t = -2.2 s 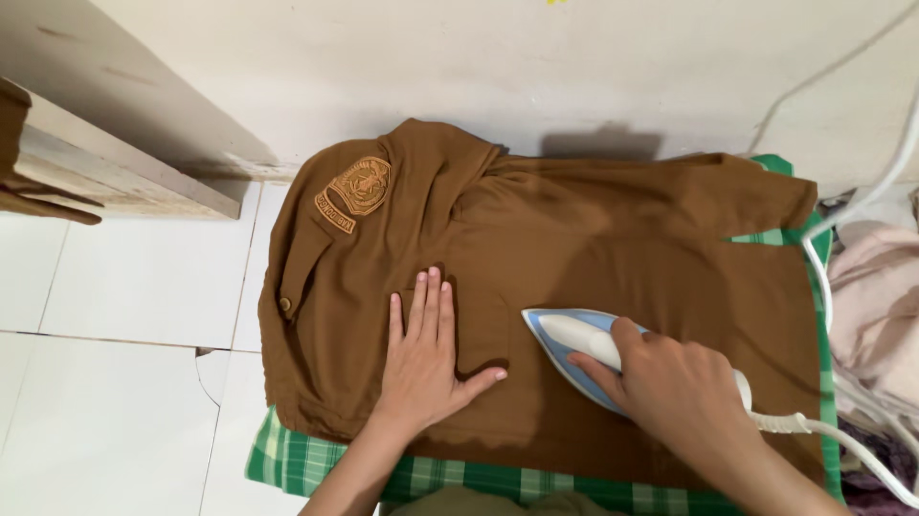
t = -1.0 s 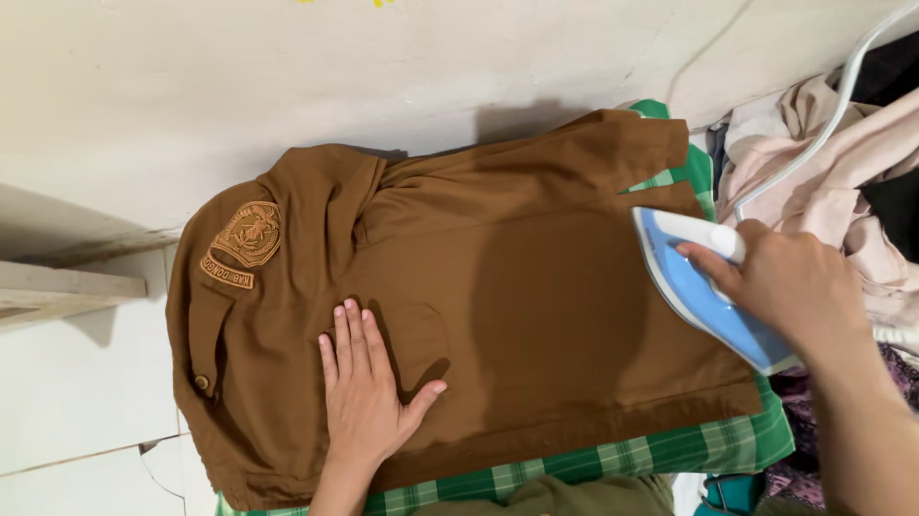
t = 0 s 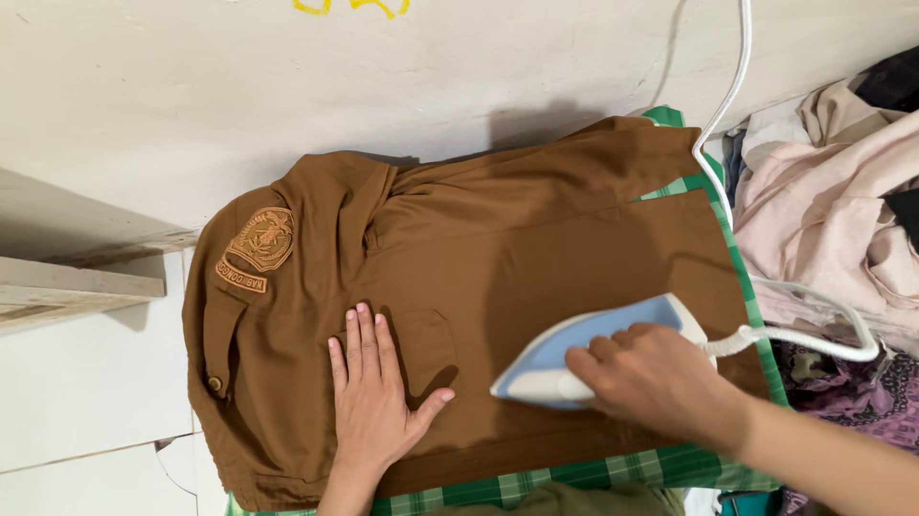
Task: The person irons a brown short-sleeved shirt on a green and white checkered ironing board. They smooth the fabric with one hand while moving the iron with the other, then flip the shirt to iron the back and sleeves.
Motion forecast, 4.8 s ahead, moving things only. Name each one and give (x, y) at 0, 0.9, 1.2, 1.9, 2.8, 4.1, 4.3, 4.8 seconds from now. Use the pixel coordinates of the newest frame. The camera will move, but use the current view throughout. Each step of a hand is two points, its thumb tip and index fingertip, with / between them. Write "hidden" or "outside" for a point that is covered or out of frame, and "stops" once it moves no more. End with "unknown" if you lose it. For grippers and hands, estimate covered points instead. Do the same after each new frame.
blue and white iron: (603, 355) (509, 236) (597, 319) (709, 262) (648, 330) (502, 293) (517, 275) (710, 267)
left hand: (453, 386)/(373, 315) (455, 387)/(375, 315) (451, 385)/(372, 315) (444, 381)/(377, 314) (446, 383)/(378, 316) (329, 383)/(299, 348) (347, 346)/(312, 313) (384, 240)/(323, 191)
right hand: (583, 399)/(588, 366) (470, 250)/(510, 221) (575, 324)/(592, 299) (685, 266)/(716, 225) (635, 349)/(638, 325) (461, 308)/(496, 269) (470, 282)/(507, 251) (674, 248)/(734, 228)

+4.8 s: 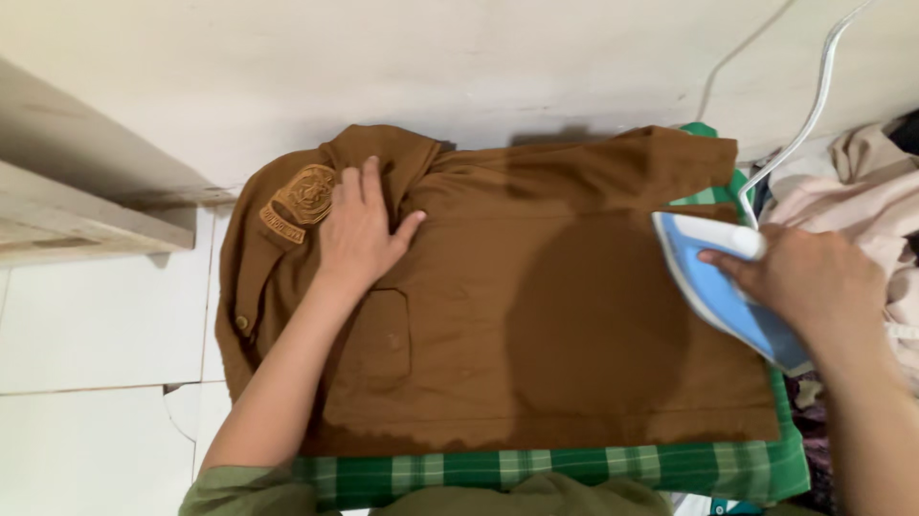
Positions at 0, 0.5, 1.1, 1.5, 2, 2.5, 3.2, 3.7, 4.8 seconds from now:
blue and white iron: (732, 287) (745, 247) (788, 188) (743, 201) (751, 175) (719, 206) (568, 264) (592, 327) (481, 264)
brown uniform shirt: (491, 298) (492, 301) (491, 298) (494, 303) (487, 288) (482, 268) (491, 270) stops
left hand: (419, 216)/(369, 159) (397, 194)/(368, 189) (397, 187)/(368, 182) (382, 188)/(366, 173) (368, 161)/(357, 147) (385, 170)/(341, 121) (410, 266)/(417, 226) (397, 256)/(405, 214) (376, 262)/(378, 200)
right hand: (699, 264)/(761, 252) (703, 228)/(732, 186) (757, 171)/(801, 134) (685, 157)/(696, 153) (701, 144)/(745, 158) (674, 198)/(728, 137) (510, 256)/(556, 234) (540, 354)/(558, 305) (441, 257)/(456, 215)

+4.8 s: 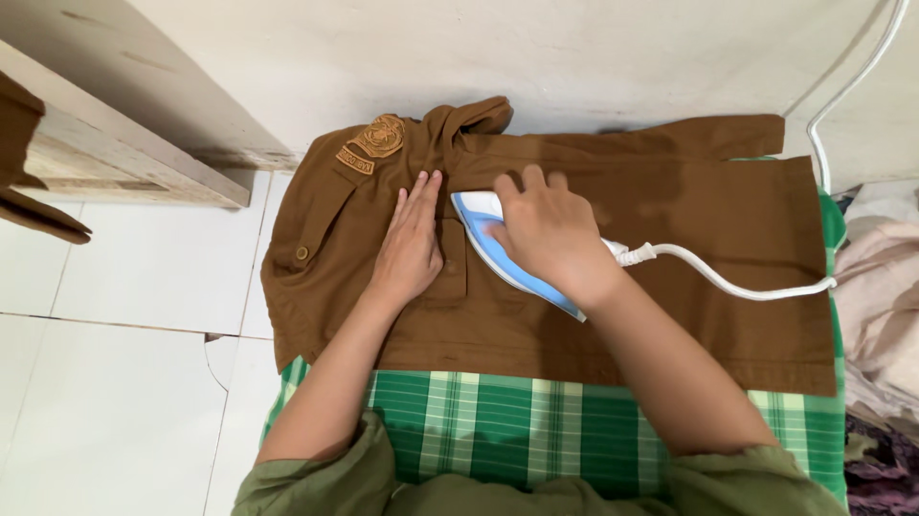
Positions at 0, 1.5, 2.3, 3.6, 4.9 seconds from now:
blue and white iron: (528, 249) (661, 368) (742, 381) (547, 344) (811, 304)
left hand: (422, 235)/(433, 174) (427, 228)/(440, 178) (427, 228)/(441, 181) (431, 227)/(444, 183) (445, 222)/(460, 184)
right hand: (489, 237)/(510, 197) (596, 373)/(631, 358) (690, 390)/(717, 379) (469, 369)/(512, 348) (811, 221)/(853, 253)

